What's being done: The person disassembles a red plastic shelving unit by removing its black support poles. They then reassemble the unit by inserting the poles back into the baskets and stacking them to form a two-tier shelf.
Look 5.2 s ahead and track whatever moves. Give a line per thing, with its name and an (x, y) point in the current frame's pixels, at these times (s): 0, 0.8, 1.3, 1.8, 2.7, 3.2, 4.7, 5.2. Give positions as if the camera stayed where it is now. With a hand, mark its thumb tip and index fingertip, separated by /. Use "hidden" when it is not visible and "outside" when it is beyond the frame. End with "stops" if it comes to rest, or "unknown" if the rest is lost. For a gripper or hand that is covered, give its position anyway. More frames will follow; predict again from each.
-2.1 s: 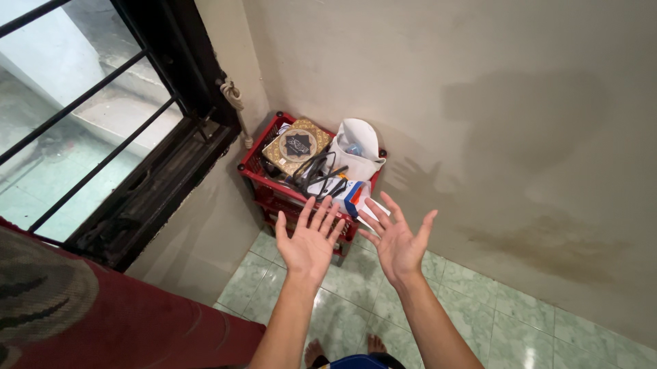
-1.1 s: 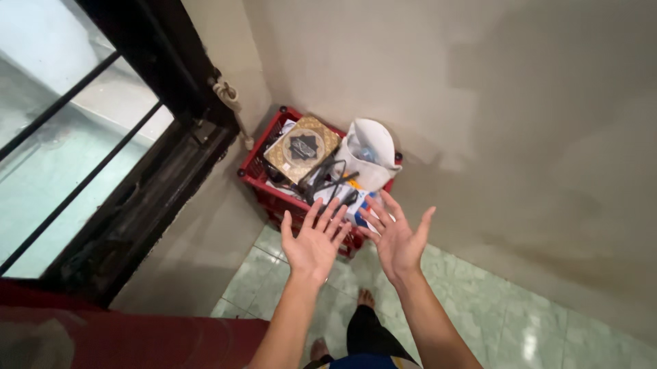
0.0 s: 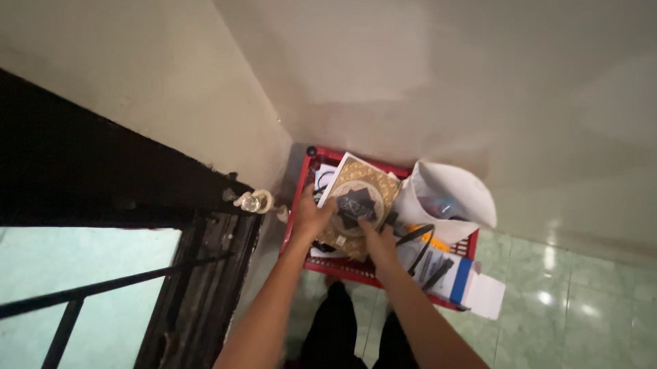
gold patterned book with papers and black cords: (356, 205) (359, 209) (356, 217) (356, 213) (364, 208) (356, 218) outside (608, 334)
left hand: (334, 198)/(310, 183) (352, 198)/(306, 172) (330, 200)/(314, 201) (306, 193)/(306, 196) (332, 211)/(317, 198) (315, 230)/(301, 211) (656, 354)/(623, 329) (614, 340)/(585, 323)
right hand: (363, 219)/(371, 219) (369, 199)/(375, 196) (371, 199)/(375, 201) (369, 208)/(376, 210) (379, 193)/(368, 198) (391, 207)/(387, 197) outside outside/(655, 331)

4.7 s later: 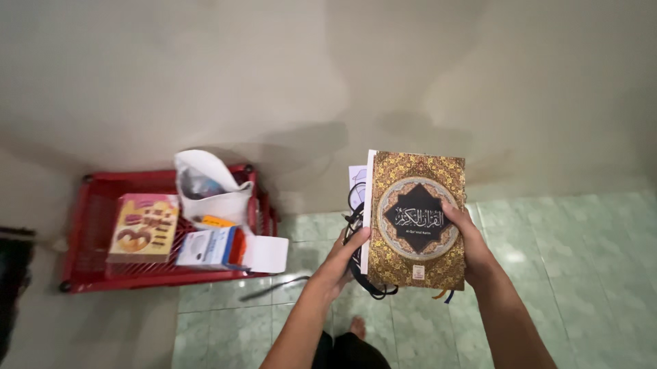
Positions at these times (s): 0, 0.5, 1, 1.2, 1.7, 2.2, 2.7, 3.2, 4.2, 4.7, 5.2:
gold patterned book with papers and black cords: (417, 219) (423, 250) (393, 261) (389, 261) (389, 263) (383, 224) stops
white and blue carton: (212, 249) (212, 249) (212, 249) (212, 249) (212, 249) (212, 249) (212, 249) (224, 236) (236, 233) (241, 231) (253, 223)
left hand: (365, 230)/(371, 224) (412, 247)/(405, 243) (390, 255)/(388, 259) (386, 255)/(383, 259) (383, 259)/(366, 258) (398, 244)/(407, 235) (308, 247)/(280, 241) (207, 238)/(209, 244) (251, 254)/(242, 237) (230, 235)/(216, 222) (238, 207)/(241, 204)
right hand: (447, 204)/(428, 200) (460, 239)/(459, 230) (420, 250)/(422, 248) (413, 251)/(414, 251) (412, 253)/(404, 253) (463, 222)/(426, 228) (348, 193)/(331, 204) (266, 221)/(273, 232) (285, 206)/(283, 210) (274, 231)/(291, 215) (275, 233)/(302, 208)

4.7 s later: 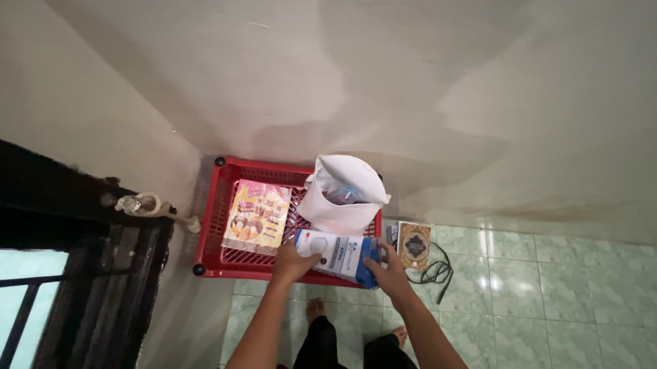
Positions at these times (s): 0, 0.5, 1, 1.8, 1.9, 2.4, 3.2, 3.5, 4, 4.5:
white and blue carton: (337, 255) (347, 252) (342, 251) (312, 244) (312, 243) (333, 255) (333, 254) (317, 257) (339, 267) (337, 266)
group photo with blue edges: hidden hidden hidden (342, 252) (345, 250) (372, 254) (374, 257) (358, 254) (338, 233) (342, 232)
small orange box: (334, 226) (334, 226) (334, 226) (334, 226) (334, 226) (339, 231) (329, 221) (303, 227) (342, 247) (334, 247)
left hand: (320, 254)/(303, 237) (324, 226)/(325, 223) (303, 216)/(303, 215) (308, 265)/(314, 259) (310, 263)/(318, 252) (323, 232)/(329, 223) (304, 219)/(305, 217) (279, 230)/(283, 229) (325, 247)/(314, 246) (316, 238)/(309, 236)
right hand: (365, 260)/(375, 244) (365, 261)/(387, 240) (369, 259)/(386, 241) (354, 258)/(380, 245) (360, 258)/(382, 241) (388, 260)/(408, 242) (397, 262)/(406, 248) (377, 261)/(390, 243) (374, 245)/(374, 239) (350, 248)/(373, 236)

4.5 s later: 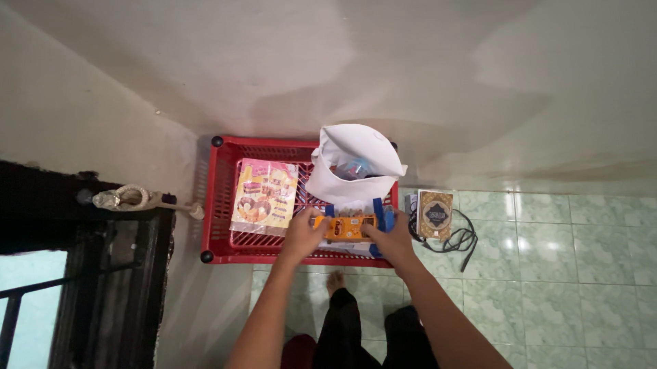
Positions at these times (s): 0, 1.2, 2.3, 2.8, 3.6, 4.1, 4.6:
white and blue carton: (351, 246) (311, 205) (647, 275) (551, 248) (509, 237) stops
group photo with blue edges: (354, 210) (348, 188) (655, 300) (555, 276) (505, 260) stops
small orange box: (347, 228) (355, 210) (643, 306) (543, 277) (516, 260) stops
pink and yellow snack box: (265, 196) (242, 193) (636, 323) (539, 283) (494, 259) stops
left hand: (327, 219)/(319, 217) (243, 225)/(235, 212) (620, 284)/(588, 267) (536, 255)/(515, 249) (494, 243)/(493, 249) (591, 255)/(600, 236) (456, 265)/(448, 245)
right hand: (364, 228)/(388, 213) (381, 213)/(379, 203) outside (560, 291)/(559, 284) (522, 261)/(521, 261) outside/(636, 242) (503, 233)/(493, 215)

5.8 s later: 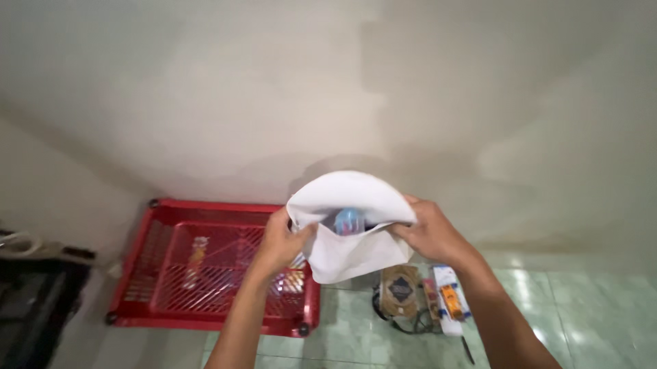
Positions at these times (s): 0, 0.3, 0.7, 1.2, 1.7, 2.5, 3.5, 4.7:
white fabric pouch: (350, 227) (455, 260) (516, 290) (485, 275) (418, 233) stops
red plastic basket: (216, 269) (216, 269) (216, 269) (216, 269) (216, 269) (216, 269) (216, 269) (153, 237)
left hand: (316, 225)/(315, 205) (416, 241)/(429, 227) (487, 283)/(505, 278) (484, 266)/(475, 257) (528, 288)/(513, 279) (433, 298)/(449, 266) (260, 303)/(264, 297) (68, 303)/(60, 299)
right hand: (386, 227)/(379, 212) (503, 264)/(498, 250) (570, 300)/(563, 288) (530, 282)/(531, 266) (561, 291)/(541, 284) (588, 290)/(518, 266) (285, 292)/(289, 276) (37, 313)/(37, 296)

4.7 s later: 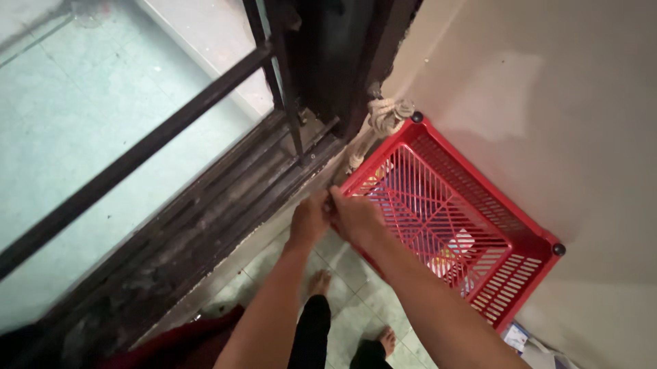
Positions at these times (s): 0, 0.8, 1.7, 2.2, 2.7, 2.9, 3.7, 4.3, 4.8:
red plastic basket: (441, 220) (438, 231) (443, 233) (443, 234) (444, 234) (442, 238) (445, 264) (436, 272) (429, 265)
black support pole: hidden hidden hidden hidden (433, 106) (433, 106) (437, 107) (425, 147) (405, 152)
left hand: (331, 209)/(328, 200) (335, 210)/(330, 202) (435, 116)/(434, 100) (441, 116)/(443, 107) (441, 113)/(446, 101) (425, 106)/(437, 110) (443, 108)/(446, 91) (479, 160)/(474, 151) (442, 179)/(442, 168)
right hand: (329, 214)/(333, 196) (336, 205)/(338, 189) (487, 164)/(493, 161) (474, 134)/(479, 129) (472, 133)/(474, 128) (467, 135)/(473, 133) (453, 163)/(458, 161) (446, 185)/(447, 176) (531, 209)/(544, 211)

